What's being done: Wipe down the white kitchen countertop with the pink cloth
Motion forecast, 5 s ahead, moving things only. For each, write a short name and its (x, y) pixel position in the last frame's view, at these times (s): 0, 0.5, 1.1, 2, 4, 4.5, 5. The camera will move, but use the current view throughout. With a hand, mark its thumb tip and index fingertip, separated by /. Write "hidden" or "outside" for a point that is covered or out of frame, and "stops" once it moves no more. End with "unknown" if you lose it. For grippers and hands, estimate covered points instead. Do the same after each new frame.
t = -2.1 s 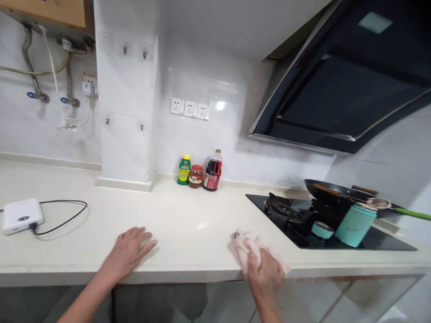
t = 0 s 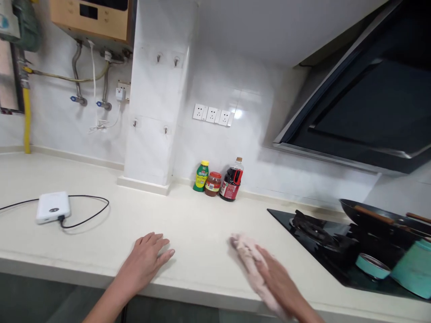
pink cloth: (257, 271) (269, 235) (145, 223) (298, 271) (269, 222) (306, 266) (339, 291)
left hand: (170, 252)/(169, 245) (170, 252)/(169, 245) (165, 243)/(164, 224) (169, 247)/(168, 242) unknown
right hand: (258, 262)/(255, 249) (251, 219)/(253, 222) (142, 236)/(143, 218) (285, 259)/(289, 254) (266, 222)/(269, 217) (303, 259)/(304, 252) (332, 279)/(333, 275)

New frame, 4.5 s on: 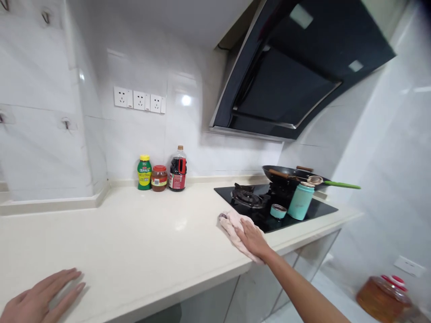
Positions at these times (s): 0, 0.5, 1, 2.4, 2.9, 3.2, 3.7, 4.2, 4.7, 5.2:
pink cloth: (239, 233) (259, 244) (203, 259) (195, 285) outside outside outside (171, 300) (78, 320) (148, 294)
right hand: (236, 228)/(238, 222) (253, 238)/(256, 233) (199, 262)/(204, 249) unknown

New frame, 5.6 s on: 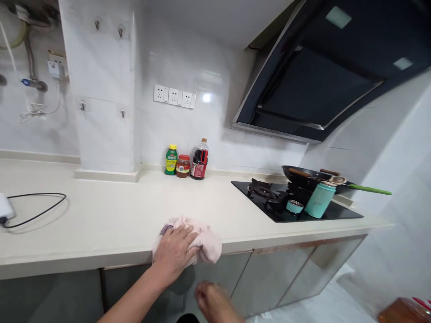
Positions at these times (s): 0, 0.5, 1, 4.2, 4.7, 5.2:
pink cloth: (190, 240) (191, 242) (188, 246) (196, 208) (145, 205) (180, 191)
left hand: (194, 249)/(199, 237) (185, 264)/(199, 241) (189, 273)/(196, 235) (209, 210)/(203, 199) (157, 204)/(153, 196) (191, 188)/(181, 183)
right hand: (202, 292)/(196, 297) (204, 255)/(192, 268) (203, 258)/(204, 237) unknown

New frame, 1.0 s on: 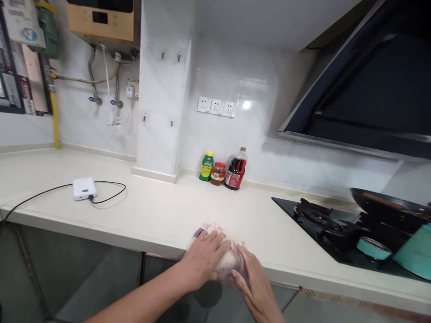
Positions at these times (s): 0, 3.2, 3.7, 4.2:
pink cloth: (221, 253) (230, 216) (182, 203) (214, 195)
left hand: (220, 282)/(230, 245) (244, 221)/(238, 209) (192, 204)/(189, 196) (225, 194)/(216, 188)

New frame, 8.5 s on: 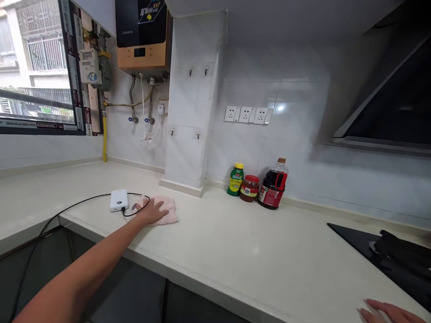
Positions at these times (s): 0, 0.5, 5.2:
pink cloth: (157, 210) (172, 259) (251, 297)
left hand: (168, 212)/(167, 206) (183, 270)/(186, 245) outside/(262, 292)

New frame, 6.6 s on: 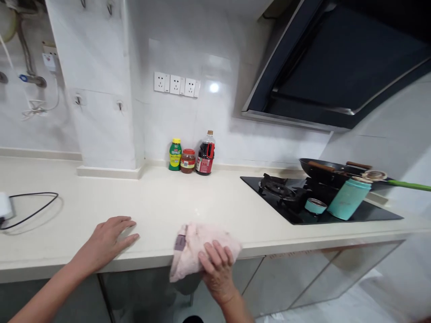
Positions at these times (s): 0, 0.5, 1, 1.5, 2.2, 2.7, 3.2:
pink cloth: (201, 250) (295, 240) (173, 248) (238, 228) (207, 218) (181, 214) (153, 210)
left hand: (136, 235)/(135, 224) (138, 235)/(136, 225) (135, 234)/(136, 225) (134, 234)/(135, 225) (134, 231)/(136, 224) (129, 220)/(127, 205) (127, 215)/(127, 208)
right hand: (199, 264)/(197, 256) (288, 251)/(295, 237) (162, 270)/(165, 240) (236, 220)/(234, 213) (197, 216)/(207, 204) unknown

